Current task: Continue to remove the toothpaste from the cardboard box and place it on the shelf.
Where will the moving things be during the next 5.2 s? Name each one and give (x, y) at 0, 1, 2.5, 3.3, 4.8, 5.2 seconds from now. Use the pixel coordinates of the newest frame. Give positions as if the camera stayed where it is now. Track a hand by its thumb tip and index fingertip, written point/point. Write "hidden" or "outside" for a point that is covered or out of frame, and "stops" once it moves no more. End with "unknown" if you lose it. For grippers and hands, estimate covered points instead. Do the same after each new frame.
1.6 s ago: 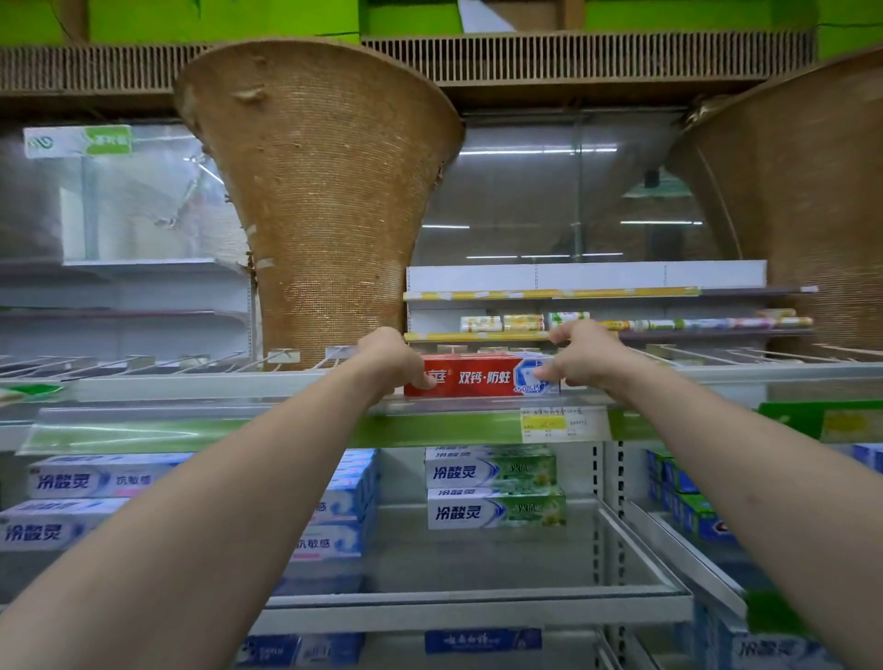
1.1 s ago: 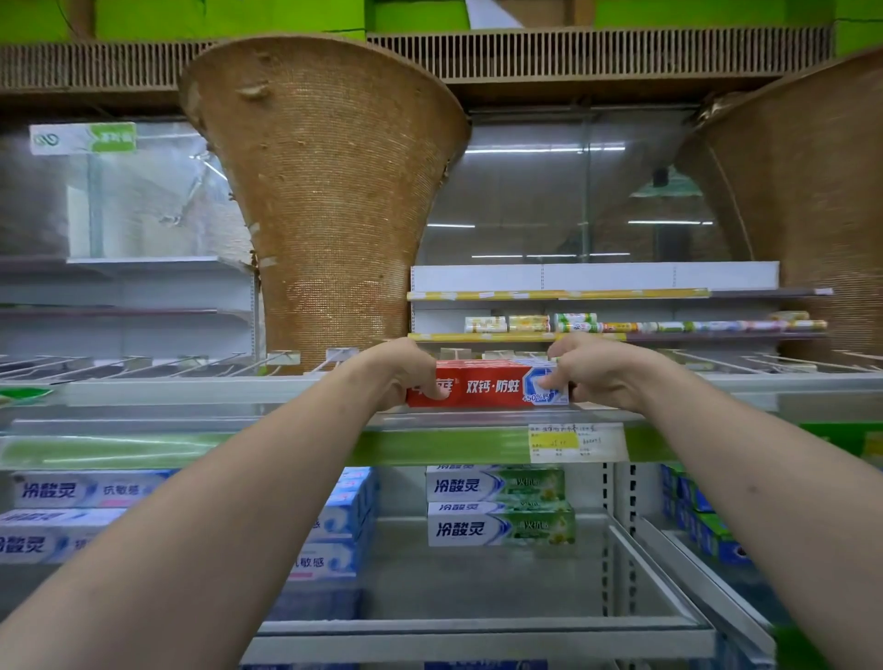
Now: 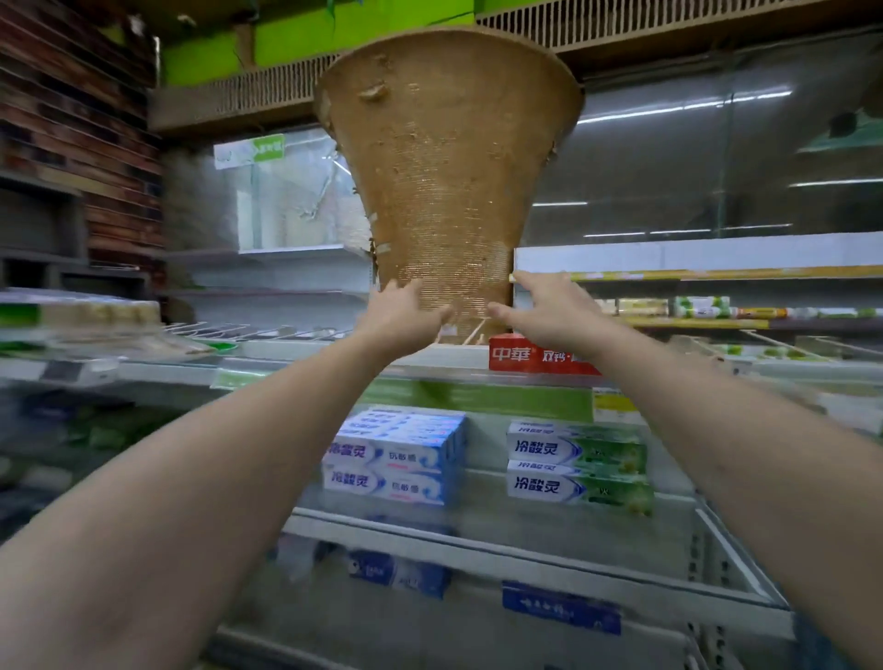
left hand: (458, 300)/(422, 286) outside outside outside outside outside
right hand: (481, 302)/(509, 279) outside outside outside outside outside

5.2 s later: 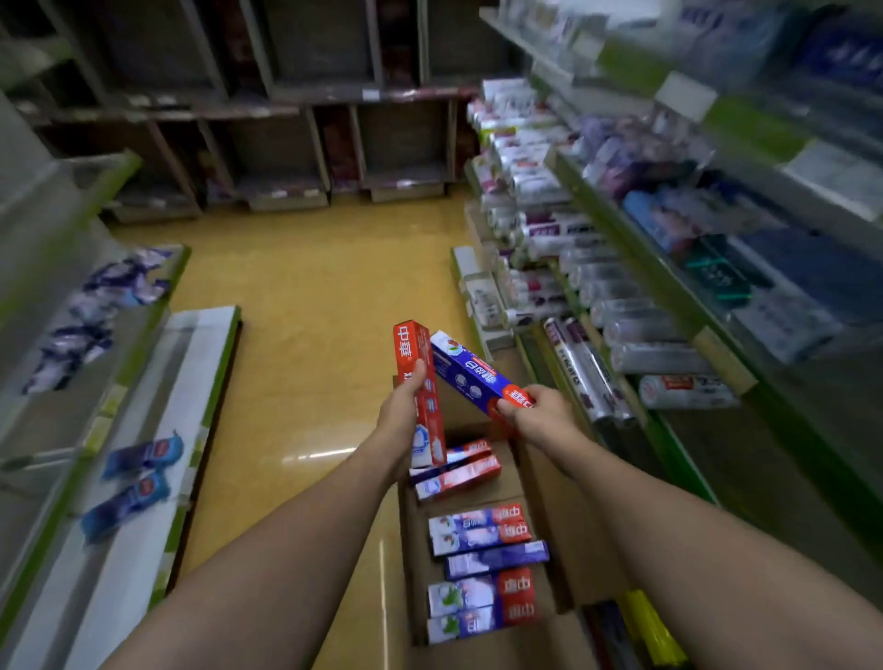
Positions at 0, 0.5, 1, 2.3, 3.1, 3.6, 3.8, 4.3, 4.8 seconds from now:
red toothpaste box: (419, 394) (385, 268) hidden hidden hidden hidden hidden hidden hidden
blue and red toothpaste box: (480, 381) (502, 244) hidden hidden hidden hidden hidden hidden hidden
left hand: (435, 356)/(442, 387) (372, 213)/(420, 272) unknown
right hand: (496, 402)/(509, 398) (512, 298)/(519, 315) unknown

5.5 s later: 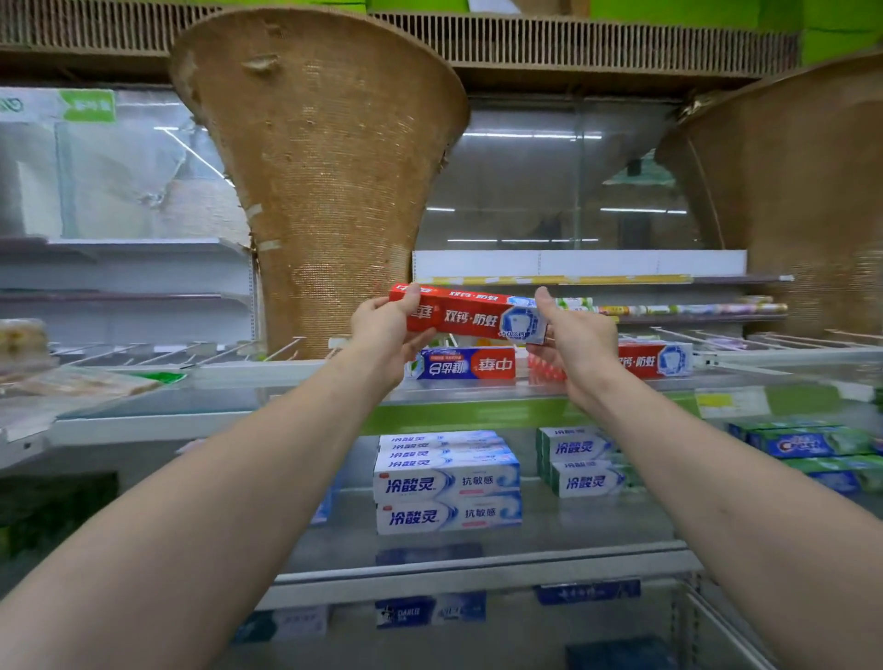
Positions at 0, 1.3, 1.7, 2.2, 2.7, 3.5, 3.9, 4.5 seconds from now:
red toothpaste box: (469, 314) (653, 364) stops
blue and red toothpaste box: (459, 365) (459, 365) (459, 365) (454, 364) (437, 305) (434, 330) (447, 354) (453, 358)
left hand: (419, 289)/(405, 300) (599, 362)/(563, 356) (510, 313)/(485, 308) (420, 331)/(394, 301) (440, 332)/(432, 309) (408, 327)/(385, 319) (421, 342)/(401, 343) (418, 320)/(386, 323)
right hand: (538, 291)/(535, 318) (687, 356)/(695, 357) (641, 316)/(645, 292) (484, 376)/(485, 351) (460, 296)/(444, 265) (471, 347)/(475, 329) (485, 353)/(493, 341) (471, 334)/(485, 318)

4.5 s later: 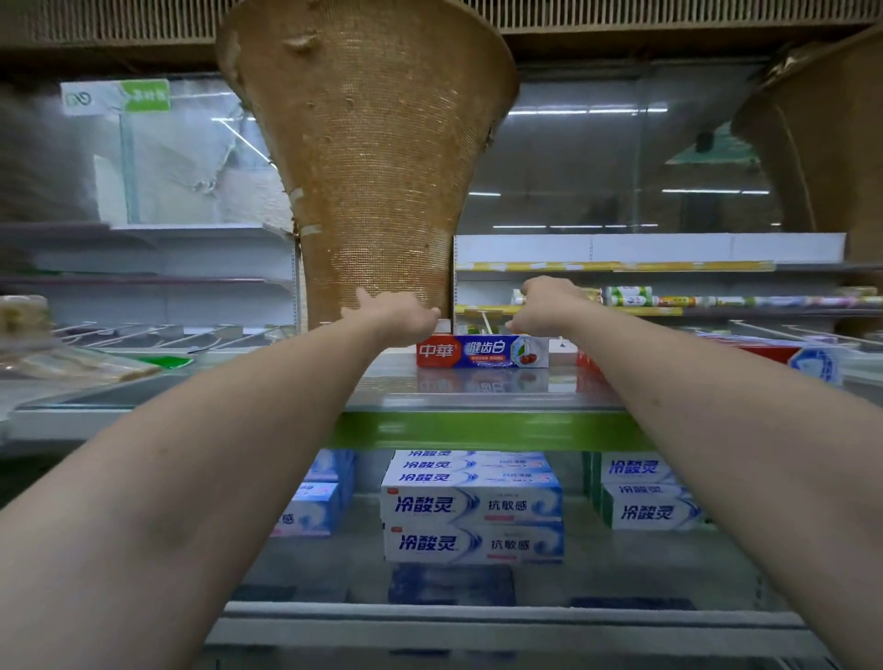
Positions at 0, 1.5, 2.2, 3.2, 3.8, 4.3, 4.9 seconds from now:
right hand: (506, 323)/(524, 304) outside outside outside outside outside outside

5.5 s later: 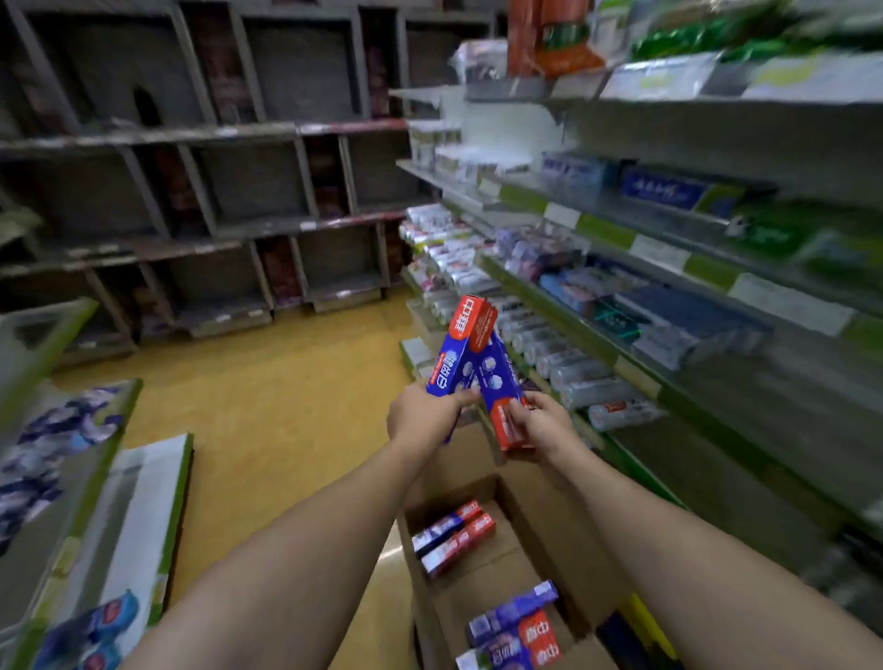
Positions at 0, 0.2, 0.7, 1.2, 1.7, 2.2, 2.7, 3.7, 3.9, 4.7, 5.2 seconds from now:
blue and red toothpaste box: (458, 351) (481, 309) outside hidden hidden hidden hidden hidden hidden hidden hidden
blue and red toothpaste box: (498, 388) (546, 345) outside hidden hidden hidden hidden hidden hidden hidden hidden
left hand: (478, 388)/(452, 395) (498, 361)/(467, 363) outside/(780, 205) unknown
right hand: (506, 404)/(510, 402) (555, 368)/(554, 366) outside unknown

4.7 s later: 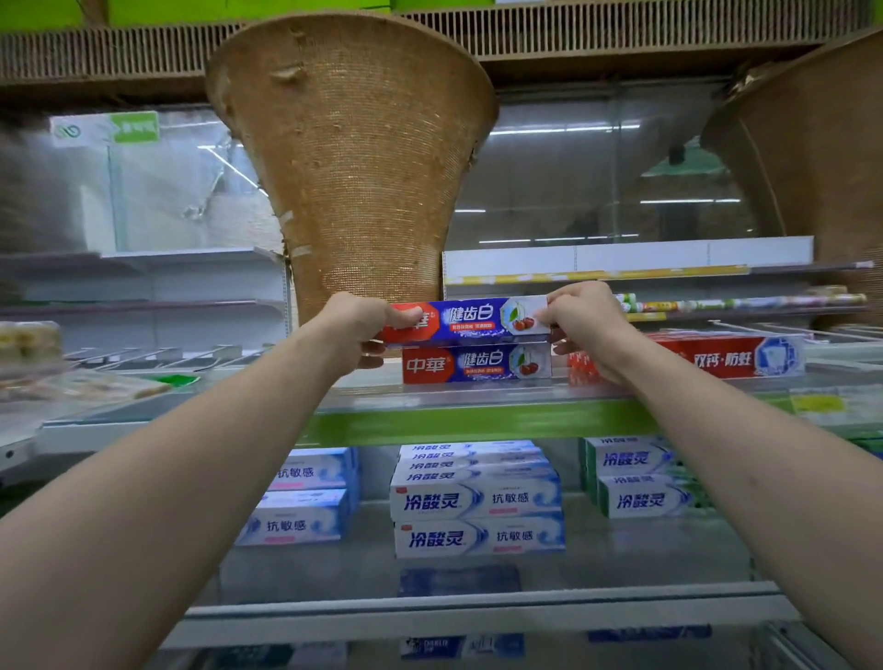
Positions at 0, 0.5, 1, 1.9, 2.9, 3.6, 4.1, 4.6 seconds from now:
blue and red toothpaste box: (469, 321) (470, 362) (473, 358) (482, 358) (505, 357) hidden hidden hidden
left hand: (425, 319)/(398, 325) (424, 366)/(402, 353) (427, 361)/(410, 351) (439, 368)/(433, 355) (264, 326)/(210, 274) outside unknown
right hand: (540, 320)/(537, 320) (545, 351)/(541, 345) (538, 352)/(535, 346) (528, 354)/(531, 337) (292, 345)/(313, 297) outside outside outside

